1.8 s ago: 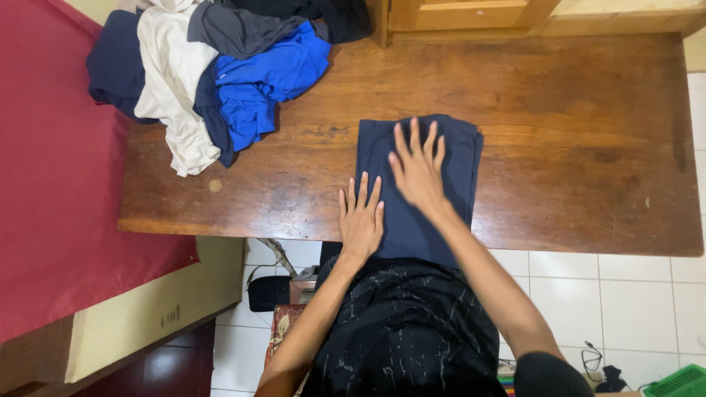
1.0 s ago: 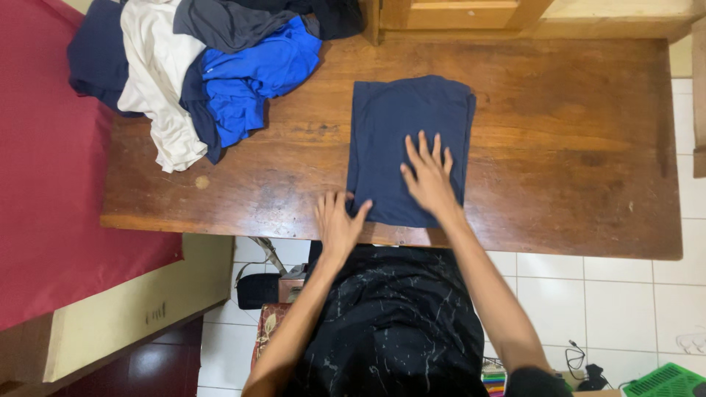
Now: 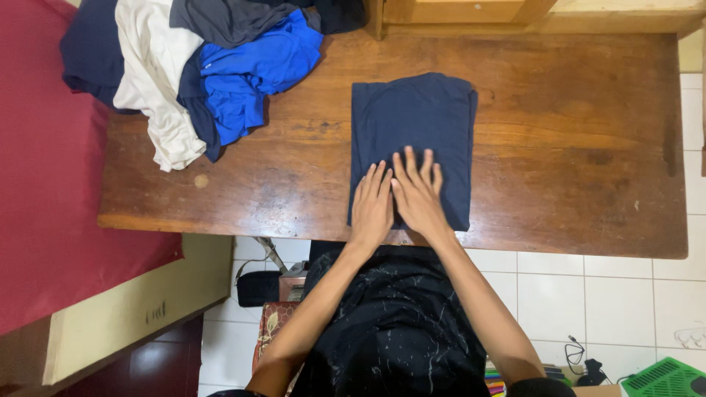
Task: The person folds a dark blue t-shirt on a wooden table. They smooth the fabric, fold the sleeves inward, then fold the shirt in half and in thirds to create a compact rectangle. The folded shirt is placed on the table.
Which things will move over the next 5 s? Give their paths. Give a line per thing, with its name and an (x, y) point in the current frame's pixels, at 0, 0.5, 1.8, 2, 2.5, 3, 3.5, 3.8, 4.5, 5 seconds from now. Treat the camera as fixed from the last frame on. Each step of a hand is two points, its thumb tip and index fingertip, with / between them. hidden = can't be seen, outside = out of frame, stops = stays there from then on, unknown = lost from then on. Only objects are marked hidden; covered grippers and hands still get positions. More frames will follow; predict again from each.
left hand: (390, 192)/(386, 169) (394, 196)/(383, 167) (390, 119)/(378, 91) (392, 125)/(375, 95) (395, 181)/(384, 152) (397, 181)/(386, 152) (395, 177)/(386, 150) (434, 185)/(439, 149) (397, 158)/(383, 133) (398, 199)/(392, 171)
right hand: (396, 182)/(399, 155) (428, 141)/(450, 116) (410, 146)/(424, 121) (410, 147)/(424, 122) (413, 126)/(425, 98) (400, 105)/(415, 78) (444, 191)/(463, 164) (445, 192)/(463, 165) (447, 192)/(464, 166) (388, 152)/(394, 122)

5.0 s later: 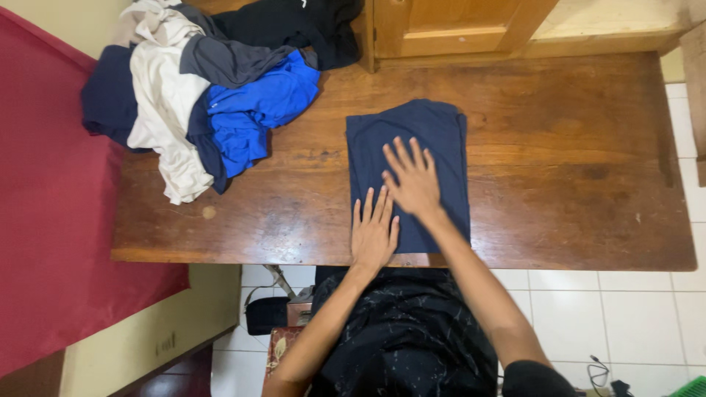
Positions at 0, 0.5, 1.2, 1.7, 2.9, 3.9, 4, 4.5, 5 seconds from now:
left hand: (397, 219)/(389, 193) (395, 218)/(388, 192) (419, 141)/(410, 113) (385, 228)/(375, 200) (379, 230)/(375, 204) (410, 157)/(389, 128) (406, 146)/(388, 119) (374, 238)/(355, 209) (379, 255)/(382, 236)
right hand: (384, 175)/(388, 147) (412, 201)/(422, 175) (420, 225)/(430, 198) (415, 219)/(426, 193) (418, 157)/(429, 130) (417, 241)/(428, 214) (417, 241)/(428, 214) (420, 240)/(428, 215) (458, 250)/(458, 228)

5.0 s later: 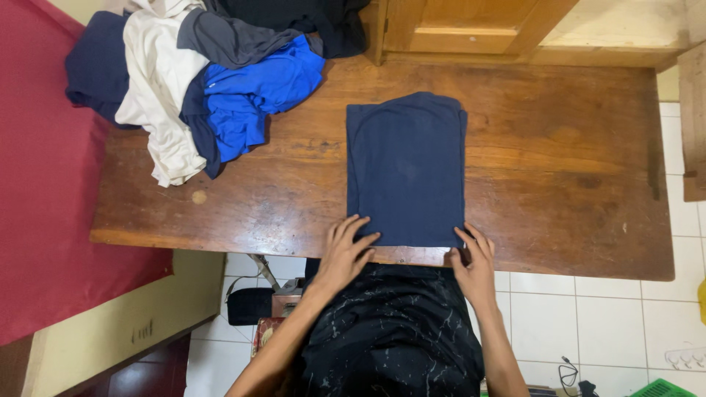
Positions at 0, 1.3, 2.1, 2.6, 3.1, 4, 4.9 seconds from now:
dark blue folded t-shirt: (406, 172) (400, 180) (407, 177) (401, 186) (396, 196) (397, 170) (395, 169)
left hand: (375, 253)/(379, 233) (334, 232)/(338, 224) (340, 231)/(352, 221) (345, 231)/(364, 220) (353, 239)/(355, 216) (348, 152)/(343, 157) (375, 180)/(365, 152)
right hand: (453, 251)/(455, 229) (427, 259)/(422, 247) (448, 245)/(442, 234) (456, 245)/(442, 233) (452, 246)/(443, 237) (451, 159)/(454, 157) (410, 173)/(418, 144)

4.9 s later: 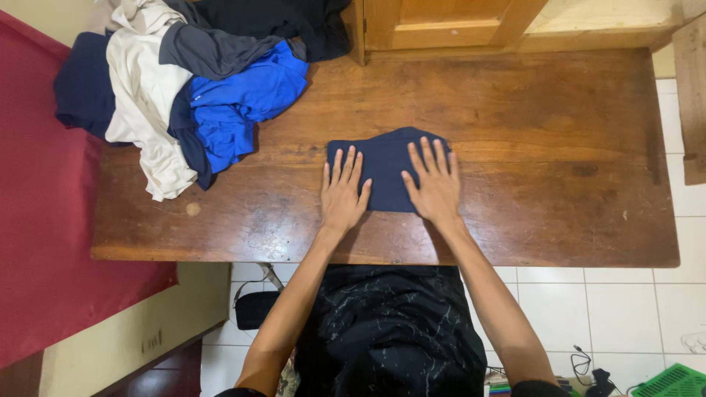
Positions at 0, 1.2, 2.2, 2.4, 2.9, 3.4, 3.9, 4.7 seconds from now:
dark blue folded t-shirt: (389, 173) (389, 173) (386, 173) (387, 175) (391, 175) (425, 168) (548, 98) (559, 69)
left hand: (368, 182)/(358, 154) (355, 173)/(351, 147) (339, 223)/(328, 202) (343, 226)/(327, 209) (351, 196)/(325, 184) (379, 194)/(365, 179) (463, 140)/(453, 127) (458, 157)/(451, 130)
right hand: (403, 174)/(411, 144) (415, 167)/(424, 140) (409, 152)/(418, 121) (405, 152)/(419, 134) (426, 200)/(457, 178) (467, 193)/(481, 183) (570, 137)/(577, 134) (570, 115)/(606, 109)

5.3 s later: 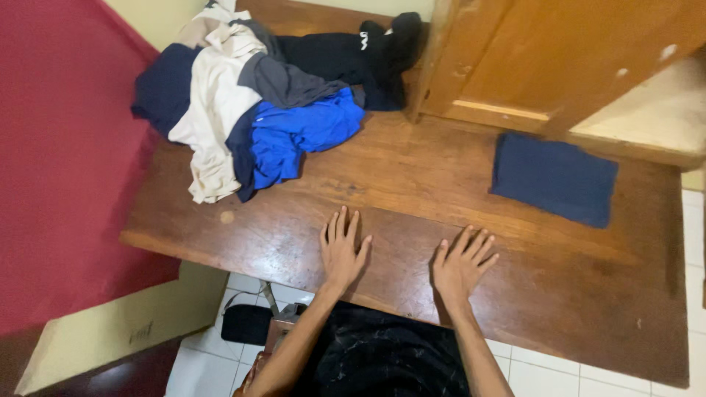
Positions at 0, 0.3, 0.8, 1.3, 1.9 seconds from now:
bright blue t-shirt with white lettering: (300, 133) (300, 133) (319, 150) (315, 228) (352, 243)
left hand: (370, 237)/(356, 211) (332, 173)/(323, 147) (368, 196)/(364, 198) (393, 283)/(383, 291) (339, 232)/(335, 217)
right hand: (446, 242)/(474, 226) (397, 241)/(421, 220) (404, 238)/(431, 218) (417, 238)/(435, 222) (416, 257)/(420, 242)

